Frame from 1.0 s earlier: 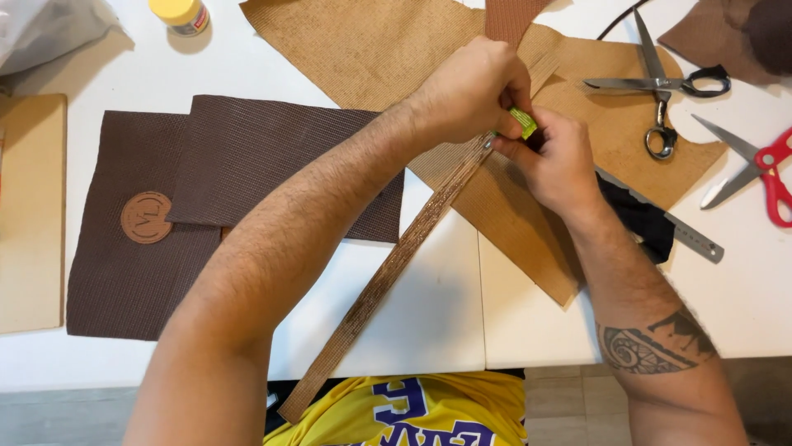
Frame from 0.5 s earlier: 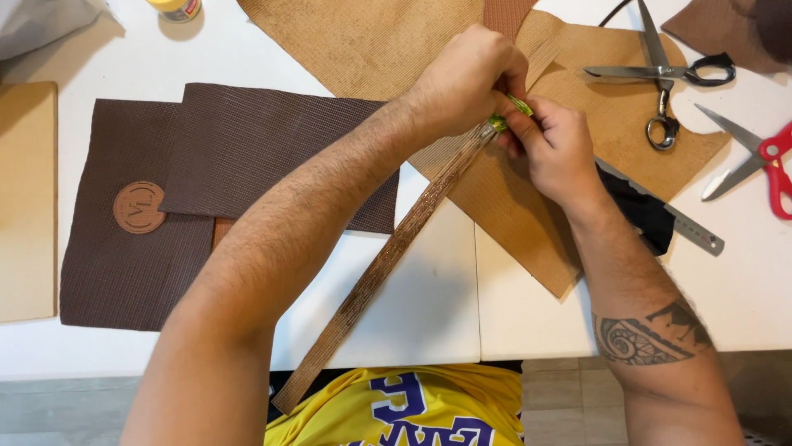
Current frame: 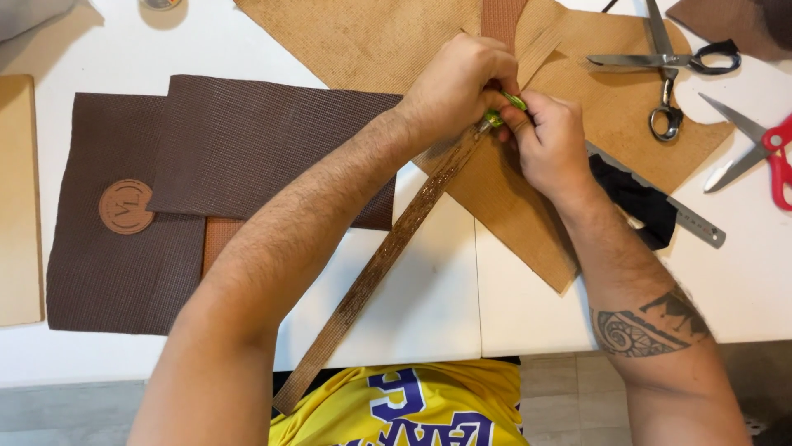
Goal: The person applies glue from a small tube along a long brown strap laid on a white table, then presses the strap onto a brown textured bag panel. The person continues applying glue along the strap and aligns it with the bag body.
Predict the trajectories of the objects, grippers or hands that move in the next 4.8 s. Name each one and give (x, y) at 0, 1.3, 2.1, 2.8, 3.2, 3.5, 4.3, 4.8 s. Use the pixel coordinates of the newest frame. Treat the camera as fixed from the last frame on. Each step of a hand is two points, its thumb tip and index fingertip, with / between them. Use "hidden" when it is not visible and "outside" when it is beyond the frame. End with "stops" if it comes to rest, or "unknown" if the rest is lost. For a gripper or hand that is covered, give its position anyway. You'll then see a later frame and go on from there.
small green glue tube: (504, 110) (505, 132) (512, 123) (500, 117) (497, 124) (497, 125) (463, 163) (463, 160)
left hand: (505, 107)/(507, 96) (338, 336)/(319, 349) stops
right hand: (501, 102)/(503, 126) (494, 139)/(503, 140) (499, 132)/(508, 144) (493, 121)/(500, 130) (491, 129)/(500, 134) (492, 126)/(509, 139) (463, 159)/(465, 165) (462, 158)/(466, 163)

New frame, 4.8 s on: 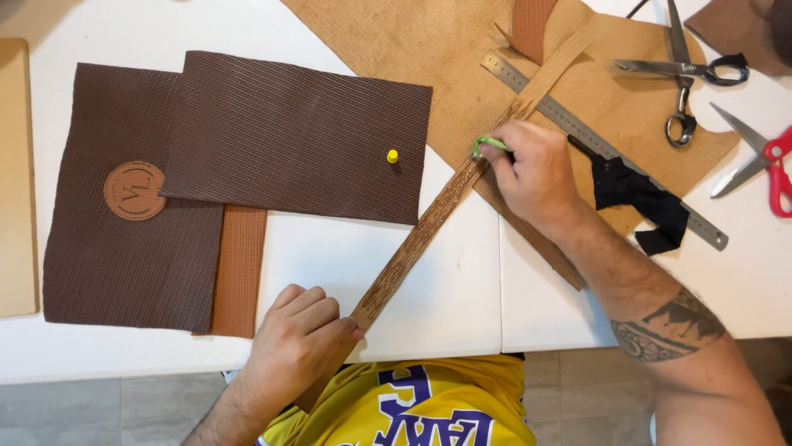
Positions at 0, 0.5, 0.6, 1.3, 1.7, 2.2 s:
small green glue tube: (489, 144) (500, 147) (509, 140) (522, 126) (532, 118) (508, 141)
right hand: (488, 141)/(491, 147) (499, 144)/(498, 148) (508, 137)/(508, 141) (520, 128)/(524, 133) (525, 120)/(533, 127) (504, 145)/(504, 151)

